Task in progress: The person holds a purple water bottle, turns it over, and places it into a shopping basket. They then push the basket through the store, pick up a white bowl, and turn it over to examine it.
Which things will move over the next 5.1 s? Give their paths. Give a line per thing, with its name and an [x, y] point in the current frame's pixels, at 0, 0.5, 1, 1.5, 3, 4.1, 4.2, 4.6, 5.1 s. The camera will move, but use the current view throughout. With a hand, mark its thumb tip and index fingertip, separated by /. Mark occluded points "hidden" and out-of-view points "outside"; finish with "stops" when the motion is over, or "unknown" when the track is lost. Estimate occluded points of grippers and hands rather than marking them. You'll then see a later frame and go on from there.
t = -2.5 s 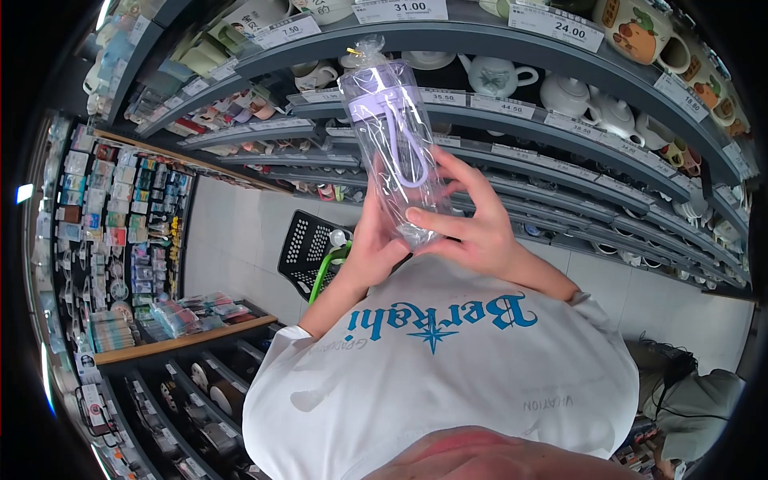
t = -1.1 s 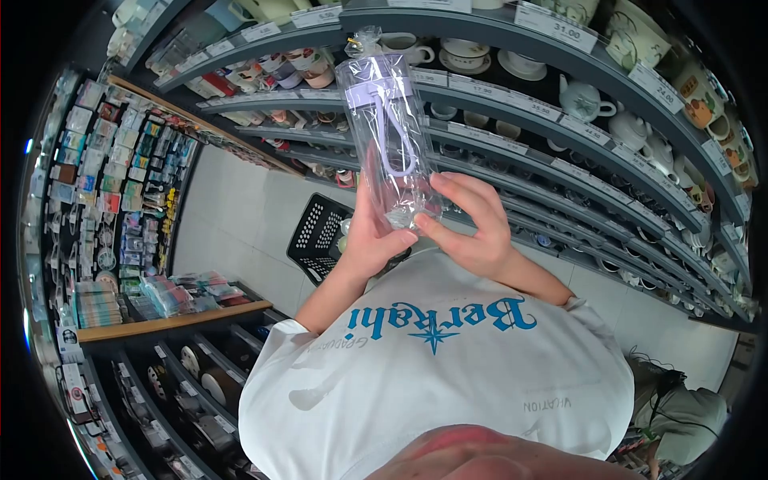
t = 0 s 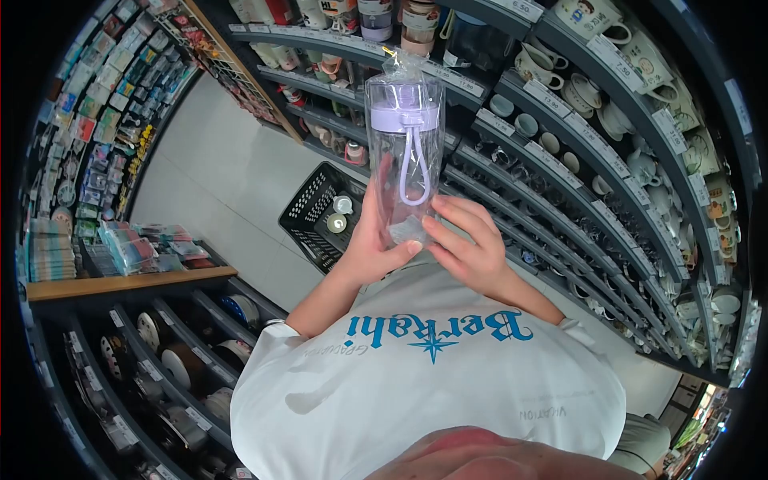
clear water bottle with purple lid: [404, 154] [389, 158] [402, 163] [410, 169] [456, 181] [437, 167] [438, 169] [488, 175] [557, 198]
left hand: [422, 244]/[384, 160] [409, 248]/[368, 165] [416, 256]/[381, 170] [422, 262]/[386, 172] [449, 268]/[435, 178] [445, 251]/[419, 166] [445, 253]/[420, 168] [493, 258]/[468, 170] [547, 260]/[535, 186]

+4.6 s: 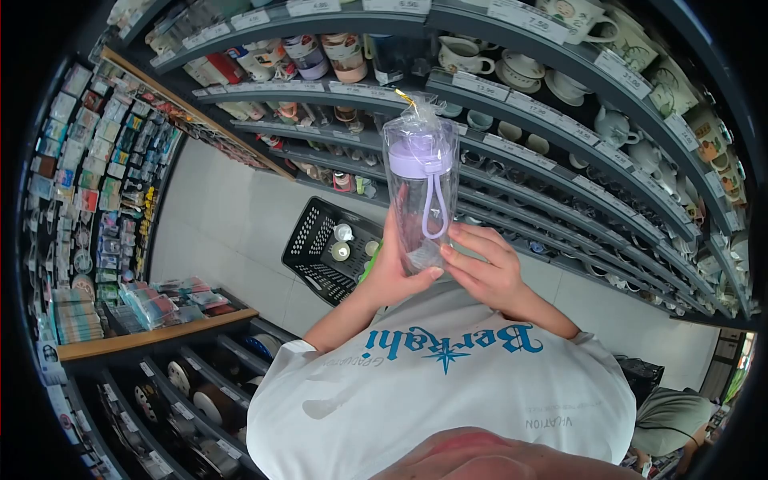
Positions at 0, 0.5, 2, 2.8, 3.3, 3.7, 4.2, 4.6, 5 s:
clear water bottle with purple lid: [420, 188] [458, 190] [482, 261] [413, 275] [392, 236] [373, 239] [364, 245] [377, 238] [379, 240]
left hand: [442, 271]/[401, 188] [514, 258]/[482, 184] [485, 289]/[478, 252] [381, 309]/[357, 285] [390, 288]/[367, 275] [381, 284]/[377, 286] [381, 281]/[378, 284] [388, 280]/[384, 284] [383, 275]/[377, 284]
right hand: [452, 264]/[446, 249] [532, 268]/[536, 244] [514, 275]/[513, 237] [362, 308]/[347, 281] [342, 244]/[334, 222] [348, 237]/[333, 227] [350, 244]/[340, 240] [357, 238]/[353, 238] [363, 242]/[353, 240]

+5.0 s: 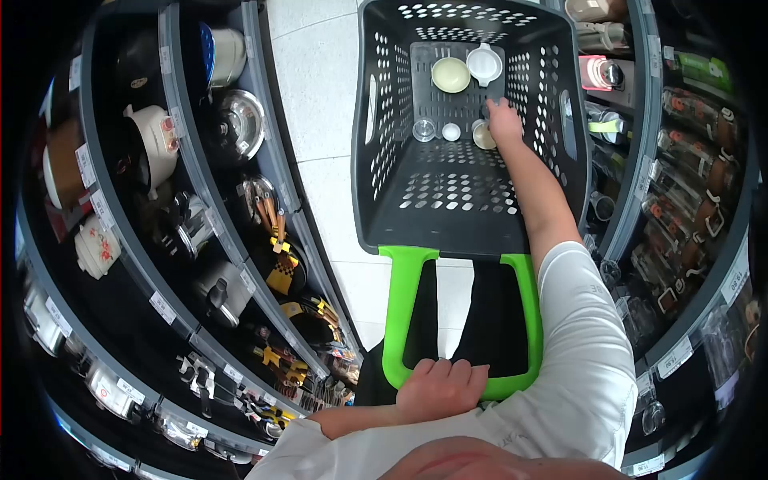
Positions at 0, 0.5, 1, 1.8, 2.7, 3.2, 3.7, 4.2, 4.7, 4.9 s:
black shopping basket with green handle: [468, 125] [470, 119] [473, 116] [468, 132] [459, 196] [465, 210] [469, 221] [470, 232] [463, 251] [462, 260]
left hand: [478, 370]/[460, 385] [469, 360]/[469, 359] [479, 337]/[475, 319] [455, 329]/[442, 309] [458, 370]/[447, 358] [447, 373]/[437, 358] [439, 382]/[434, 367] [437, 382]/[433, 367] [434, 389]/[429, 376] [433, 397]/[429, 385]
right hand: [493, 123]/[490, 103] [505, 125]/[511, 109] [508, 323]/[506, 293] [471, 324]/[472, 318] [466, 358]/[465, 353] [460, 370]/[461, 363] [454, 372]/[456, 366] [452, 374]/[454, 368] [444, 390]/[447, 382] [443, 393]/[444, 385]

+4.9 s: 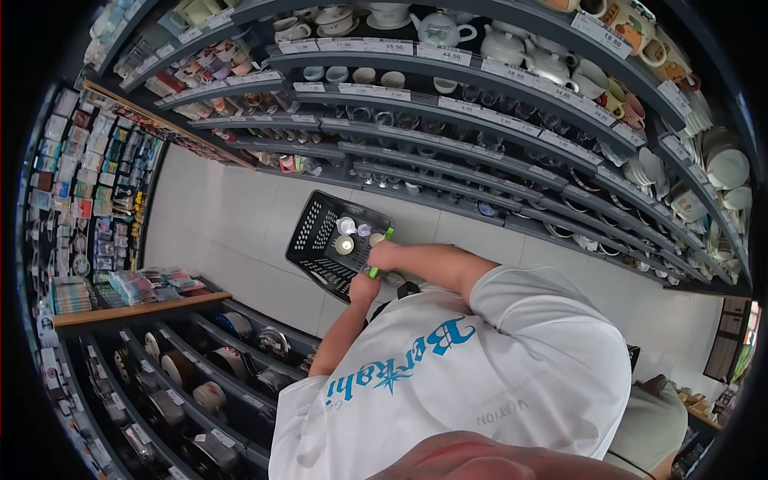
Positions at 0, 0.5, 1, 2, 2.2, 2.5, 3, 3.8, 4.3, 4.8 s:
black shopping basket with green handle: [336, 244] [359, 247] [358, 256] [367, 257] [376, 252] [389, 251] [408, 261] [428, 267] [444, 271] [460, 273]
left hand: [379, 274]/[373, 276] [397, 279]/[391, 282] [410, 286]/[400, 289] [425, 267]/[421, 270] [433, 264]/[429, 267] [445, 266]/[442, 270] [467, 273]/[462, 276] [486, 282]/[483, 284] [501, 287]/[499, 287] [514, 286]/[511, 288]
right hand: [381, 266]/[380, 266] [404, 271]/[401, 270] [413, 274]/[411, 270] [430, 250]/[428, 249] [438, 246]/[436, 245] [449, 251]/[447, 248] [472, 260]/[470, 255] [493, 266]/[490, 263] [507, 266]/[504, 265] [518, 269]/[515, 266]

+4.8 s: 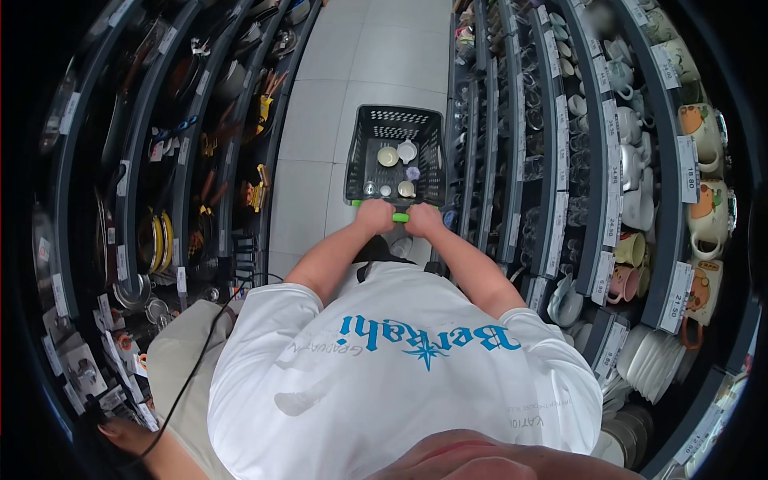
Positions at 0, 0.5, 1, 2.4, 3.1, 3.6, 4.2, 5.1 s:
black shopping basket with green handle: [397, 156] [395, 168] [399, 174] [410, 152] stops
left hand: [391, 221]/[387, 220] [390, 232]/[387, 230] [385, 241]/[381, 238] [387, 217]/[382, 212] [381, 205]/[376, 200] stops
right hand: [409, 223]/[411, 221] [409, 234]/[412, 232] [404, 243]/[406, 241] [398, 221]/[403, 219] [391, 211]/[395, 210] stops

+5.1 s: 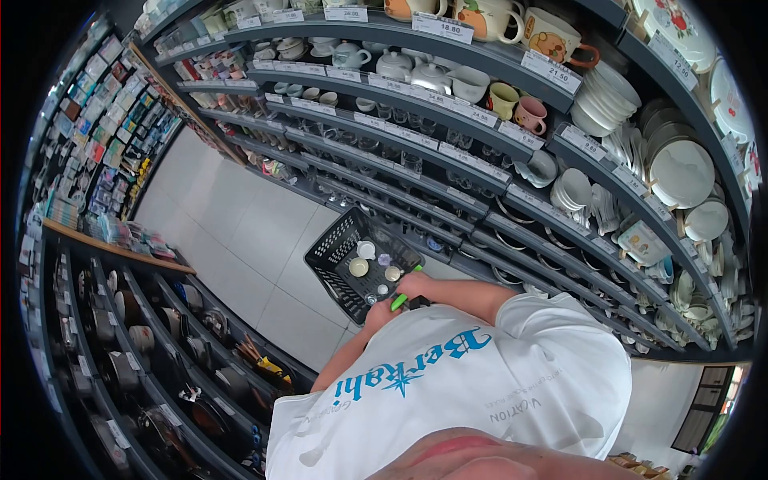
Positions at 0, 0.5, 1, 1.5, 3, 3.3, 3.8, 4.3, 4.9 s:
black shopping basket with green handle: [362, 264] [352, 259] [345, 250] [344, 251] [363, 264] [366, 264] [377, 263] [394, 267] [410, 275]
left hand: [400, 308]/[395, 307] [393, 296]/[385, 296] [380, 280]/[373, 281] [381, 278]/[373, 279] [417, 291]/[410, 283] [422, 290]/[417, 290] [429, 295]/[423, 296] [443, 298]/[435, 296] [456, 304]/[448, 304]
right hand: [409, 299]/[406, 295] [404, 280]/[395, 275] [411, 255]/[407, 243] [398, 268]/[389, 256] [420, 286]/[418, 282] [426, 285]/[424, 281] [431, 287]/[429, 284] [447, 292]/[443, 288] [452, 298]/[452, 296]

